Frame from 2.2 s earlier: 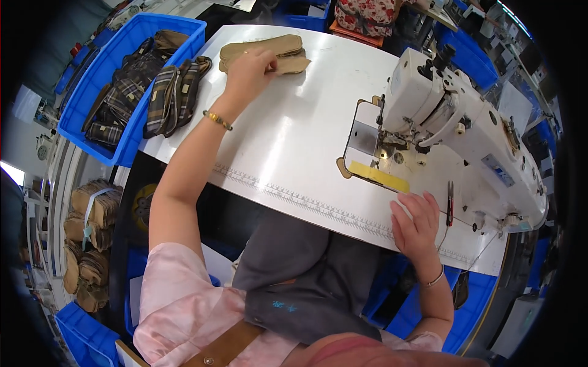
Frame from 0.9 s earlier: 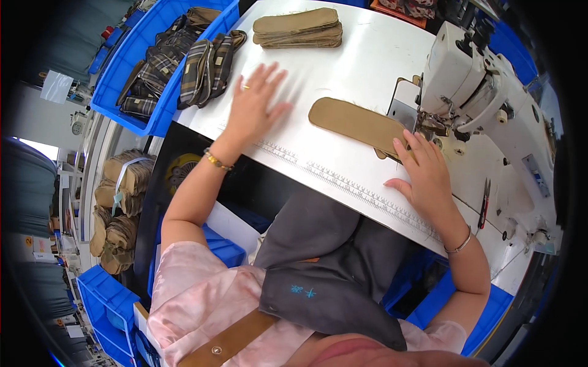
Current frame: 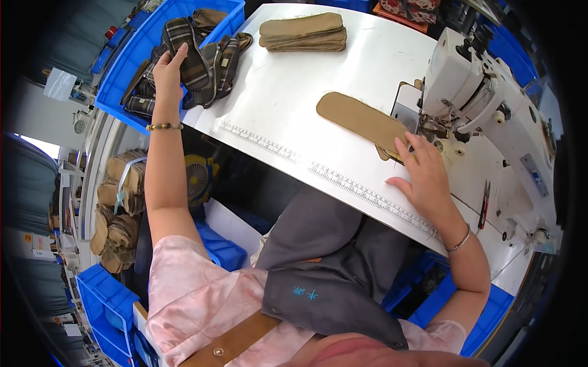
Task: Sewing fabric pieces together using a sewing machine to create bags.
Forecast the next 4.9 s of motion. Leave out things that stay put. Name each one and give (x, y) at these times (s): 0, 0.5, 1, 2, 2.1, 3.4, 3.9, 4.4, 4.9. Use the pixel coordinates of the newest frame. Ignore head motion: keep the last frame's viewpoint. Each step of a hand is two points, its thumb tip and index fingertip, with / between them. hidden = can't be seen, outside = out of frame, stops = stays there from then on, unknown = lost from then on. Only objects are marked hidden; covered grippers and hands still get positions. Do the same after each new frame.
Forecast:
tan oval fabric panel: (367, 122) (387, 124) (387, 124) (387, 124) (387, 124) (387, 125) (387, 121) (383, 123) (379, 124)
plaid zippered pouch piece: (188, 57) (342, 108) (349, 218) (359, 214) (355, 199) (361, 130) (360, 127) (358, 130) (357, 137)
left hand: (187, 45)/(186, 48) (317, 95)/(338, 89) (304, 156)/(334, 202) (355, 160)/(348, 178) (352, 153)/(351, 172) (403, 136)/(403, 134) (407, 130)/(404, 130) (406, 132)/(401, 133) (402, 136)/(400, 134)
right hand: (389, 182)/(401, 141) (382, 199)/(383, 160) (394, 209)/(390, 197) (386, 214)/(388, 209) (384, 218)/(384, 210) (393, 178)/(397, 159) (399, 171)/(400, 163) (401, 166)/(407, 167) (400, 174)/(402, 166)

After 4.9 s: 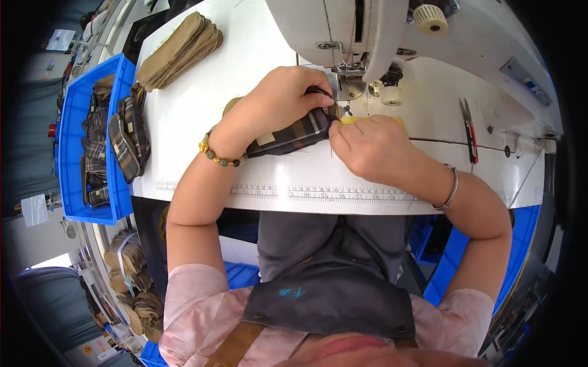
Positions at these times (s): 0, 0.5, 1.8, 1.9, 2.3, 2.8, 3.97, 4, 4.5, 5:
tan oval fabric panel: (277, 115) (275, 114) (280, 100) (280, 96) (280, 87) (278, 87) (281, 97) stops
plaid zippered pouch piece: (278, 128) (274, 131) (281, 114) (281, 111) (281, 103) (281, 101) (292, 114) stops
left hand: (328, 99)/(327, 97) (329, 103)/(326, 99) (327, 79)/(323, 70) (326, 72)/(326, 61) (325, 63)/(330, 53) (322, 66)/(317, 55) (328, 93)/(331, 77) stops
right hand: (347, 143)/(343, 134) (349, 145)/(346, 133) (353, 125)/(347, 109) (355, 121)/(350, 107) (362, 116)/(352, 102) (368, 116)/(346, 87) (361, 119)/(346, 104) stops

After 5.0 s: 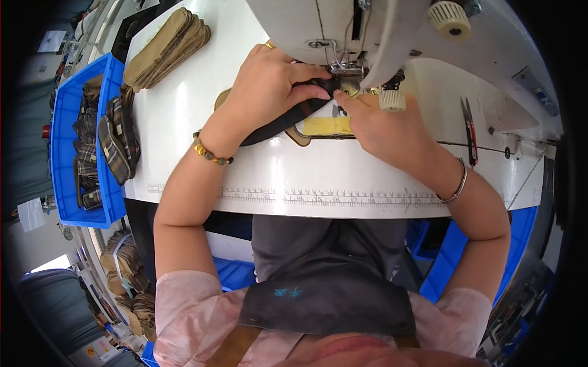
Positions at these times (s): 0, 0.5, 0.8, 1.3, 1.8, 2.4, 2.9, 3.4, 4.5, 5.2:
tan oval fabric panel: (271, 95) (271, 92) hidden hidden hidden (277, 131) (289, 138) (301, 135) (303, 144) (309, 133)
plaid zippered pouch piece: (279, 112) (278, 107) (279, 108) (281, 125) (285, 129) (290, 129) (301, 137) (301, 135) (295, 131) (299, 124)
left hand: (322, 93)/(322, 76) (318, 90)/(319, 71) (315, 89)/(316, 70) (323, 91)/(305, 66) (319, 86)/(308, 69) (315, 81)/(304, 67) (321, 85)/(301, 76) (328, 117)/(319, 93) (327, 106)/(316, 107) (301, 175)/(322, 119)
right hand: (356, 115)/(340, 96) (356, 112)/(337, 90) (356, 112)/(349, 104) (354, 118)/(354, 116) (352, 119)/(354, 116) (344, 129)/(343, 118) (322, 184)/(331, 153) (332, 167)/(336, 155) (337, 167)/(325, 147) (340, 165)/(324, 142)

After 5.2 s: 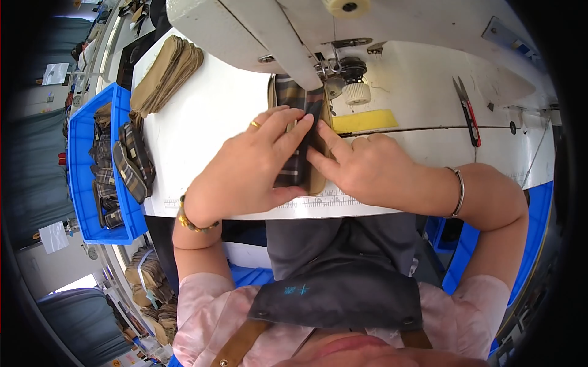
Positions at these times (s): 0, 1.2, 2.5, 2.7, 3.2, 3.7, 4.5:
tan oval fabric panel: (305, 138) (306, 136) (298, 113) (299, 113) (295, 93) (295, 91) (293, 82)
plaid zippered pouch piece: (294, 130) (305, 130) (302, 107) (304, 106) (301, 86) (302, 84) (301, 78)
left hand: (302, 178)/(313, 122) (306, 173)/(326, 142) (308, 148)/(326, 121) (311, 147)/(328, 120) (311, 123)/(322, 101) (310, 136)/(320, 112) (314, 118)/(319, 104)
right hand: (340, 165)/(321, 144) (346, 188)/(348, 176) (345, 166)/(343, 151) (343, 167)/(343, 154) (340, 141)/(340, 134) (347, 161)/(342, 145) (342, 152)/(334, 134)

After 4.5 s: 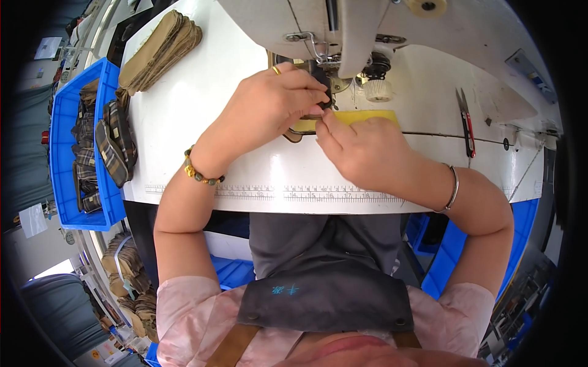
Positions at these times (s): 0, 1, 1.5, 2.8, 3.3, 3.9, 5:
tan oval fabric panel: (296, 72) (297, 63) (298, 65) (298, 67) (299, 57) (294, 56) (291, 56)
plaid zippered pouch piece: (305, 68) (301, 59) (302, 61) (308, 64) (305, 55) stops
left hand: (313, 111)/(320, 97) (315, 87)/(322, 83) (319, 90)/(323, 82) (310, 99)/(319, 87) (315, 81)/(318, 73) (316, 74)/(312, 66) (291, 99)/(307, 84)
right hand: (339, 148)/(332, 129) (339, 99)/(332, 93) (339, 103)/(330, 90) (344, 131)/(324, 108) (346, 119)/(324, 92) (339, 92)/(334, 88) (342, 92)/(338, 90)

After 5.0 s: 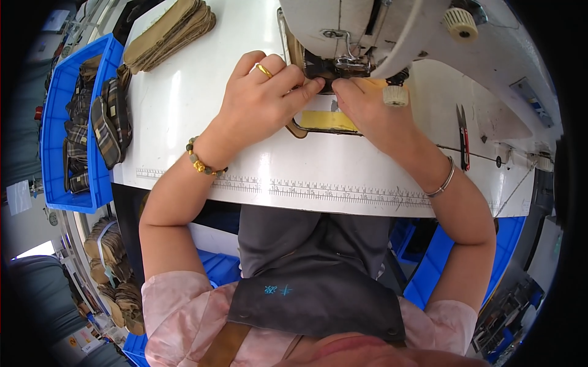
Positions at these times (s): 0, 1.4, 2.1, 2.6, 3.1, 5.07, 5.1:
plaid zippered pouch piece: (315, 58) (317, 57) (316, 57) (310, 57) (305, 55) (274, 77) (274, 78)
left hand: (299, 95)/(317, 83) (319, 87)/(324, 77) (320, 88)/(322, 76) (320, 81)/(318, 67) (321, 80)/(317, 66) (318, 77)/(311, 71) (318, 77)/(310, 71)
right hand: (348, 95)/(345, 93) (355, 121)/(341, 101) (349, 111)/(346, 109) (350, 108)/(348, 108) (350, 112)/(350, 112) stops

